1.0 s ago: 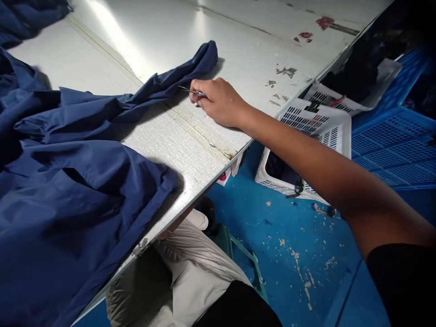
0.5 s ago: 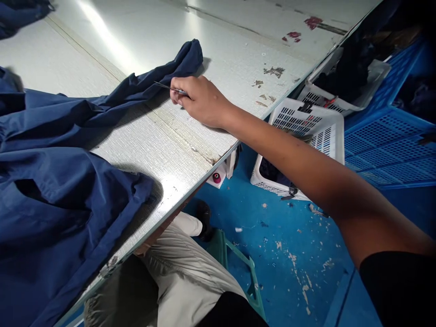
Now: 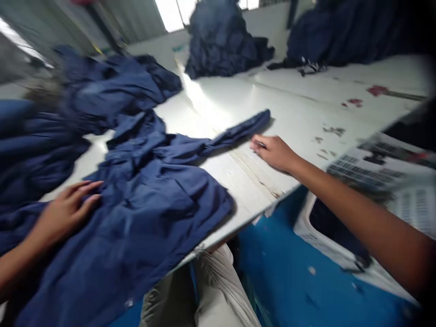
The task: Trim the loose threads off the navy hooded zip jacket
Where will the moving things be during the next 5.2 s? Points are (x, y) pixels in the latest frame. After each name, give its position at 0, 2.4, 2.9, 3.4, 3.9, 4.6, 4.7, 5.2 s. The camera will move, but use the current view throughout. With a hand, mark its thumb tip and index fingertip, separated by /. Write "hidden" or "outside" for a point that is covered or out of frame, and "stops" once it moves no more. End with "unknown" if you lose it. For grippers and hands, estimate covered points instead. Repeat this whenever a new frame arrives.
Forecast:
navy hooded zip jacket: (129, 213) (111, 230) (132, 207) (125, 204) (129, 209) (130, 219) (135, 221) (131, 216)
thread snips: (260, 144) (215, 149) (239, 135) (198, 147) (203, 147) (208, 142) stops
right hand: (252, 146)/(252, 149) (210, 150)/(201, 147) (237, 135)/(236, 136) (200, 142)/(190, 140) (202, 148)/(193, 143) (205, 143)/(200, 138) unknown

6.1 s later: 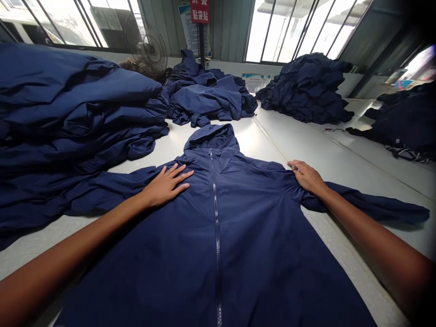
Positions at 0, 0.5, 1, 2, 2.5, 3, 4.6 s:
navy hooded zip jacket: (217, 223) (234, 203) (235, 195) (231, 192) (230, 190) (232, 190) (226, 197)
thread snips: (295, 168) (306, 147) (320, 184) (333, 208) stops
left hand: (189, 185)/(193, 172) (208, 158)/(211, 151) (197, 158)/(201, 159) (155, 244)/(157, 248) (147, 248)/(165, 236) (151, 255)/(163, 243) (182, 249)/(192, 232)
right hand: (295, 169)/(288, 164) (305, 149)/(301, 144) (309, 182)/(312, 175) (218, 243)/(217, 241) (213, 234)/(220, 234) (220, 229)/(221, 221) (267, 240)/(284, 249)

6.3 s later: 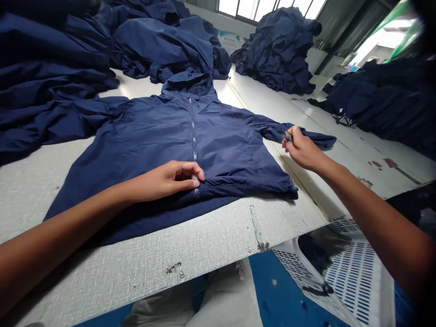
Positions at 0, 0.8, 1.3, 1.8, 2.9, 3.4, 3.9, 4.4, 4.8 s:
navy hooded zip jacket: (194, 147) (194, 148) (193, 149) (193, 149) (194, 148) (195, 147) (196, 152) (196, 155) (195, 157)
thread snips: (289, 138) (219, 198) (224, 180) (224, 175) (219, 181) (226, 202) (228, 226) (228, 230) (217, 216)
left hand: (203, 183)/(202, 184) (200, 175)/(207, 166) (200, 177)/(203, 183) (200, 184)/(201, 188) (199, 180)/(196, 186) (200, 206)/(197, 215) (188, 242)/(200, 255) (189, 241)/(196, 252) (193, 232)/(179, 223)
right hand: (286, 144)/(281, 140) (209, 182)/(207, 188) (207, 188)/(209, 187) (204, 181)/(208, 184) (211, 185)/(212, 183) (219, 201)/(216, 202) (226, 222)/(206, 223) (225, 220)/(212, 227) (211, 210)/(207, 215)

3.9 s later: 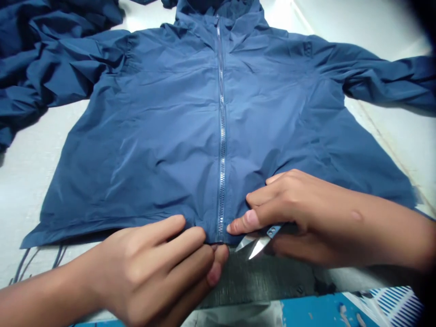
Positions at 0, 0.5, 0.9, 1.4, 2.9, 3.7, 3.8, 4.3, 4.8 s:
navy hooded zip jacket: (223, 118) (223, 124) (221, 130) (217, 122) (221, 130) (227, 136) stops
thread snips: (264, 237) (262, 241) (246, 221) (228, 229) (253, 174) (258, 173) (262, 204) (253, 212) (253, 213)
left hand: (205, 263)/(223, 285) (207, 264)/(216, 275) (213, 252)/(193, 239) (206, 254)/(184, 233) (201, 226)/(218, 226) (215, 213)/(208, 225) (213, 212)/(210, 222) (210, 212)/(208, 220) (216, 224)/(220, 223)
right hand: (264, 239)/(233, 239) (262, 234)/(241, 245) (242, 217)/(236, 225) (242, 221)/(232, 221) (248, 156)/(238, 184) (250, 176)/(261, 196) (251, 203)/(270, 210) (243, 222)/(247, 215) unknown

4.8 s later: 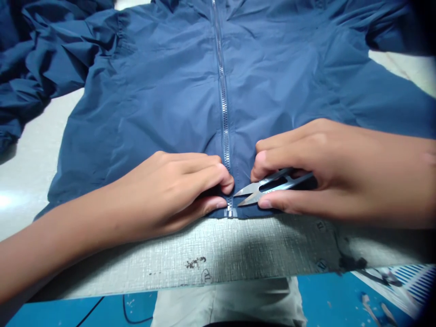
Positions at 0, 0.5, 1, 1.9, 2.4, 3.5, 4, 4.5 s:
navy hooded zip jacket: (223, 95) (222, 97) (224, 98) (223, 99) (223, 99) (219, 85) (223, 89) (224, 95)
thread snips: (262, 183) (262, 184) (256, 182) (253, 182) (254, 183) (266, 161) (269, 165) (269, 175)
left hand: (221, 198)/(225, 197) (215, 188)/(216, 196) (213, 184)/(213, 193) (216, 185)/(214, 194) (215, 186)/(215, 194) (214, 209)/(230, 218) (226, 195)/(217, 197) (228, 189)/(219, 192)

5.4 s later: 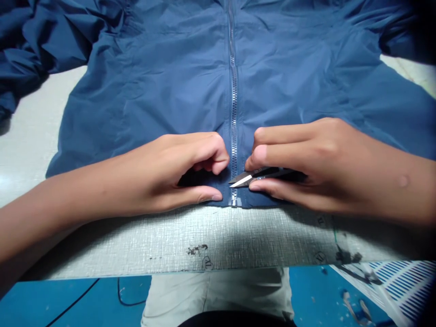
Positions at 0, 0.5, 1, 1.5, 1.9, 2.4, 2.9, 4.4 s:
thread snips: (260, 175) (261, 174) (260, 174) (261, 175) (261, 175) (261, 175) (260, 175) (281, 164)
left hand: (220, 195)/(216, 179) (222, 195)/(216, 181) (224, 195)/(216, 181) (223, 194)/(216, 181) (223, 195)/(216, 181) (221, 196)/(215, 182) (224, 196)/(217, 181) (237, 207)/(247, 166)
right hand: (259, 184)/(252, 183) (258, 184)/(253, 182) (259, 183)/(255, 185) (260, 182)/(256, 186) (260, 183)/(254, 185) (259, 183)/(255, 185) (259, 183)/(256, 185) (274, 181)/(279, 176)

